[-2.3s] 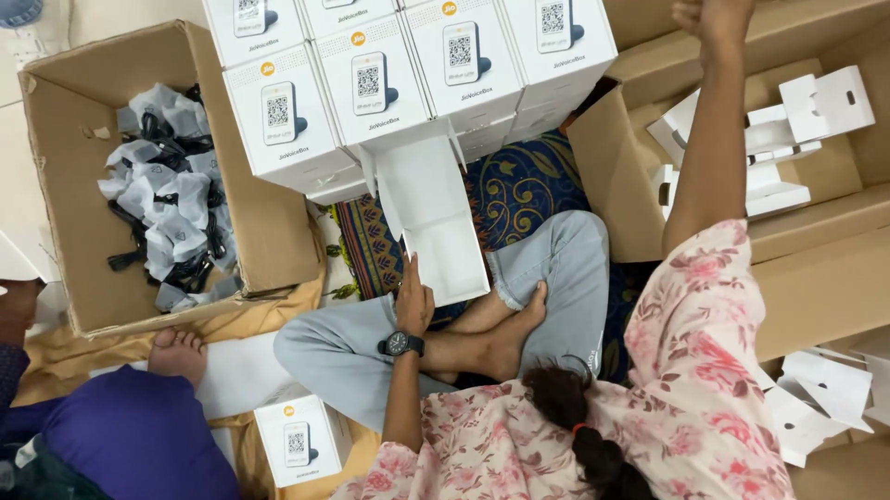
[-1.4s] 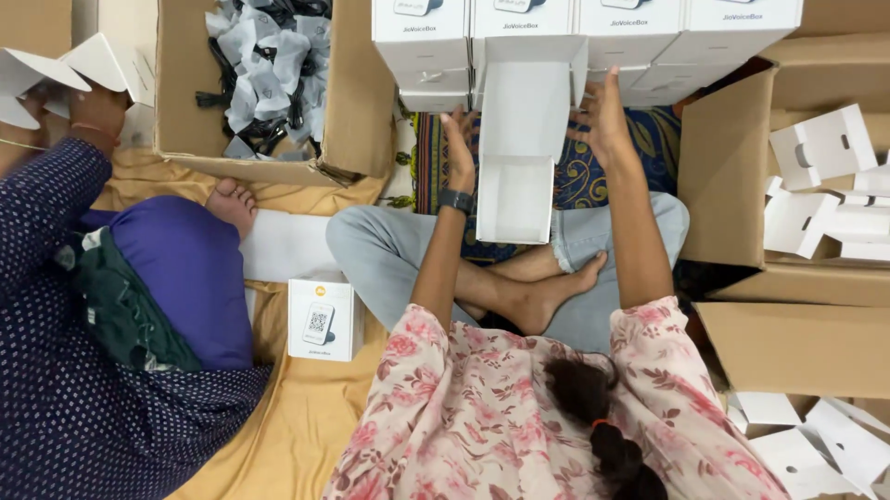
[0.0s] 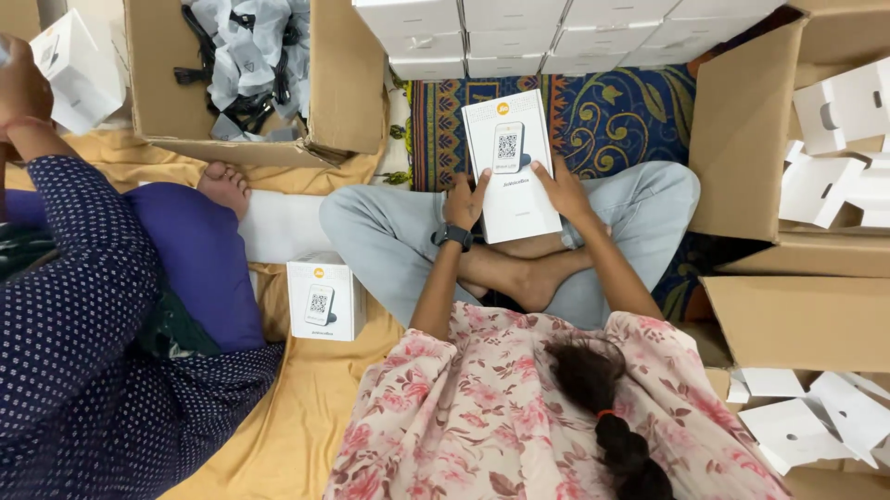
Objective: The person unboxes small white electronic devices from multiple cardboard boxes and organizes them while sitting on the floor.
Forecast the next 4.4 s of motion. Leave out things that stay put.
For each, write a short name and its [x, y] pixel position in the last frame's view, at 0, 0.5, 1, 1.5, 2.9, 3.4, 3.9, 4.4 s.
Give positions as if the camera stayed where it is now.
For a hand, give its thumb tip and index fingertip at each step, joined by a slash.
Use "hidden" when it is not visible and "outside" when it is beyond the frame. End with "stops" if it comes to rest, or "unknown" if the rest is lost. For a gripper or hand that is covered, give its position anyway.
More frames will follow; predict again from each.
white JioVoiceBox carton: [512, 169] [512, 138] [506, 135] [512, 135] outside outside outside hidden
left hand: [491, 173]/[473, 177] [454, 139]/[475, 142] [473, 137]/[464, 147] [494, 175]/[473, 117] [489, 196]/[489, 187] [490, 190]/[487, 174] stops
right hand: [535, 164]/[547, 156] [556, 113]/[559, 155] [542, 132]/[555, 124] [538, 159]/[549, 105] outside outside outside unknown

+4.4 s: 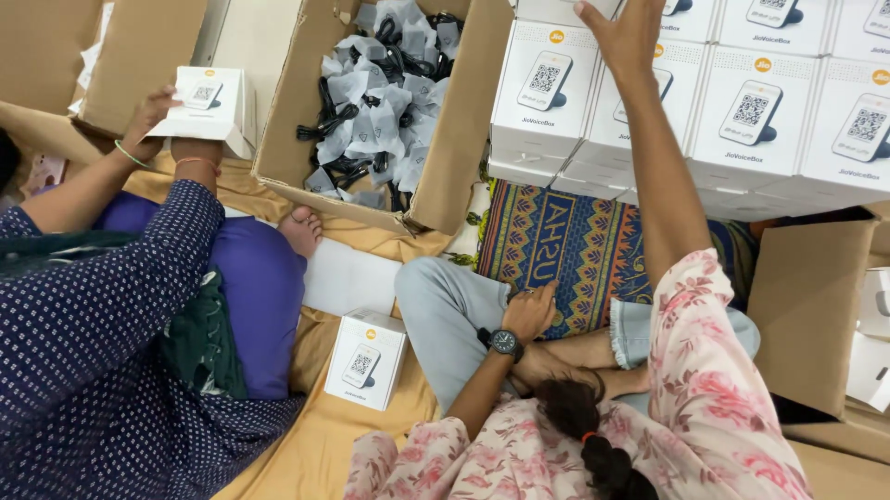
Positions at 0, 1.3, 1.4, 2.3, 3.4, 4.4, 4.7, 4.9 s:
white JioVoiceBox carton: [366, 360] [348, 347] [338, 351] [603, 260] [590, 252] [604, 261] stops
left hand: [552, 299]/[553, 280] [321, 329]/[327, 330] [313, 344]/[329, 342] [525, 248]/[511, 229] [563, 271]/[552, 276] [565, 335]/[570, 302] [579, 321]/[590, 299] [589, 311]/[591, 292]

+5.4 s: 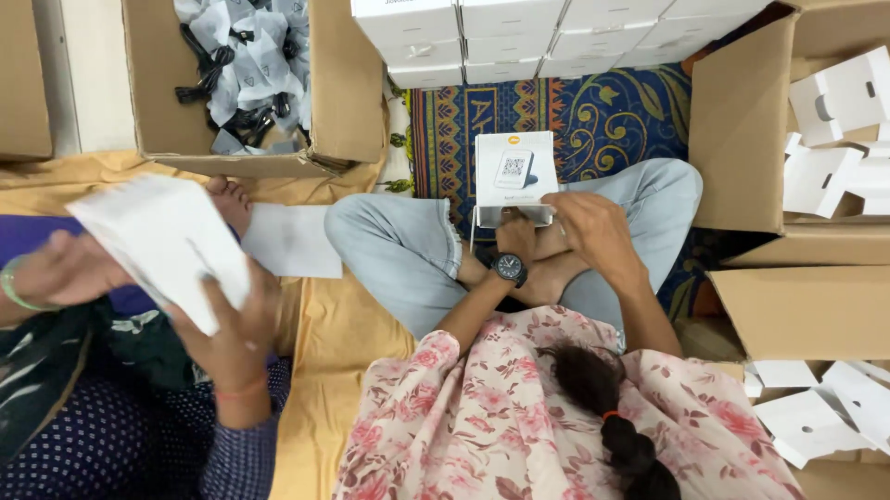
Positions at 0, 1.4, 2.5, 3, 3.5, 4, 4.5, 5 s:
flat white cardboard insert: hidden [515, 182] outside [867, 463] stops
folded white cardboard tray insert: hidden hidden [541, 190] [541, 190] [512, 201] [511, 193] [581, 179] outside
left hand: [528, 221]/[519, 218] [492, 230]/[483, 205] [509, 228]/[495, 210] [510, 228]/[497, 209] [495, 239]/[489, 216] [487, 238]/[486, 224] [485, 234]/[483, 216] [488, 230]/[486, 209]
right hand: [556, 212]/[547, 201] [522, 212]/[511, 165] outside [770, 246]/[790, 234] [530, 195]/[521, 185] [531, 204]/[528, 203] [642, 234]/[643, 216] outside

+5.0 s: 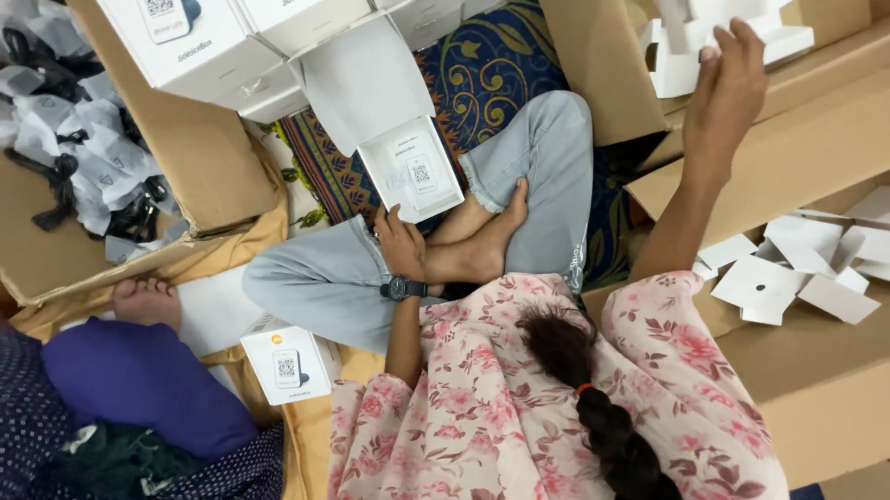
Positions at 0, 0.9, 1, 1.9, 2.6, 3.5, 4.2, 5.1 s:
white JioVoiceBox carton: [407, 164] [405, 180] [405, 178] [411, 180] [410, 180] [402, 179] [381, 182] [381, 182]
folded white cardboard tray insert: [730, 39] hidden hidden hidden hidden hidden [680, 56] [680, 56]
white leaflets with QR code print: [414, 169] [407, 182] [410, 180] [422, 188] [423, 187] [398, 184] [449, 219] [452, 199]
left hand: [405, 224]/[395, 205] [395, 232]/[389, 215] [396, 231]/[390, 215] [402, 231]/[392, 214] [401, 231]/[392, 214] [398, 237]/[384, 230] [387, 228]/[383, 174] [441, 212]/[449, 193]
right hand: [717, 52]/[724, 31] [394, 193]/[387, 184] [390, 195]/[384, 183] [427, 191]/[387, 191] [414, 182]/[407, 190] [431, 197]/[429, 188] [470, 267]/[464, 255] [446, 211]/[463, 185]

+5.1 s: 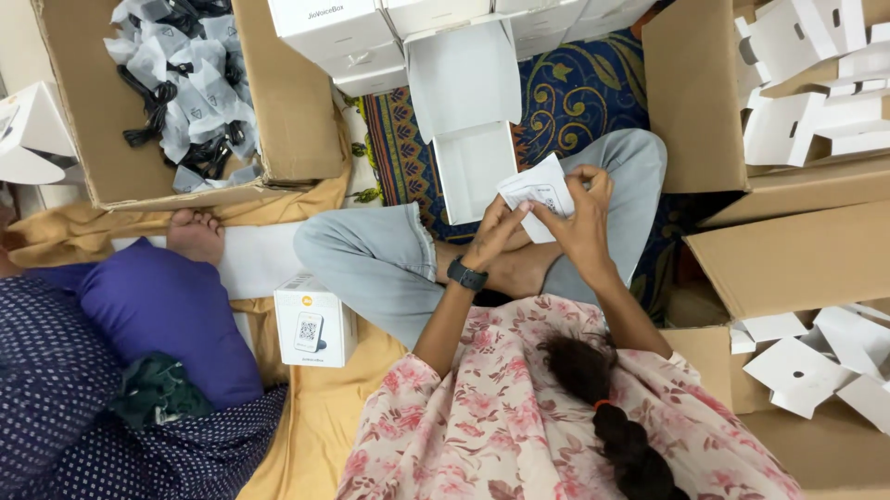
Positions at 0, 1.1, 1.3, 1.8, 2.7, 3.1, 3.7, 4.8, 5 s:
white JioVoiceBox carton: [474, 164] [462, 154] [458, 155] [461, 149] [450, 124] [452, 136] [464, 167] [454, 145] [455, 144]
white leaflets with QR code print: [538, 196] [824, 27] hidden hidden hidden hidden hidden hidden hidden
left hand: [521, 207]/[531, 190] [505, 215]/[496, 189] [501, 217]/[493, 191] [504, 211]/[497, 190] [422, 94]/[373, 78] [375, 130]/[383, 106] [425, 148]/[432, 167] [433, 155]/[424, 151] [431, 157]/[426, 149]
right hand: [533, 206]/[559, 184] [864, 42]/[885, 20] unknown

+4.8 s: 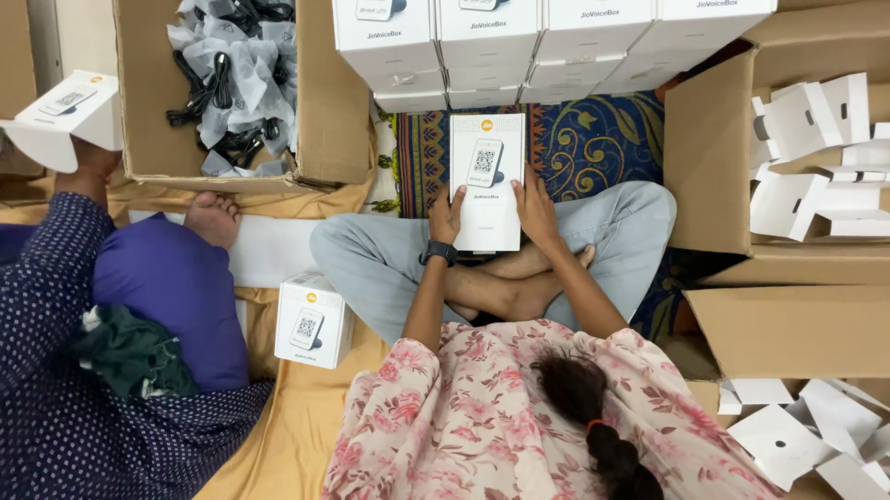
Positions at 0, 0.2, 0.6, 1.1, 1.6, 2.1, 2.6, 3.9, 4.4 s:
white JioVoiceBox carton: [487, 181] [488, 179] [503, 171] [509, 128] [515, 130] [501, 191] [526, 196] [394, 9] [394, 25]
left hand: [463, 186]/[454, 181] [461, 187]/[457, 179] [456, 189]/[463, 177] [470, 127]/[467, 122] [483, 148]/[464, 119] [471, 194]/[469, 187] [496, 216]/[489, 194] [354, 29]/[338, 2] [345, 19]/[345, 16]
right hand: [515, 181]/[526, 162] [518, 181]/[524, 167] [550, 186]/[544, 171] [539, 124]/[548, 105] [539, 149]/[569, 99] [526, 223]/[538, 182] [553, 230]/[567, 206] [423, 17]/outside unknown

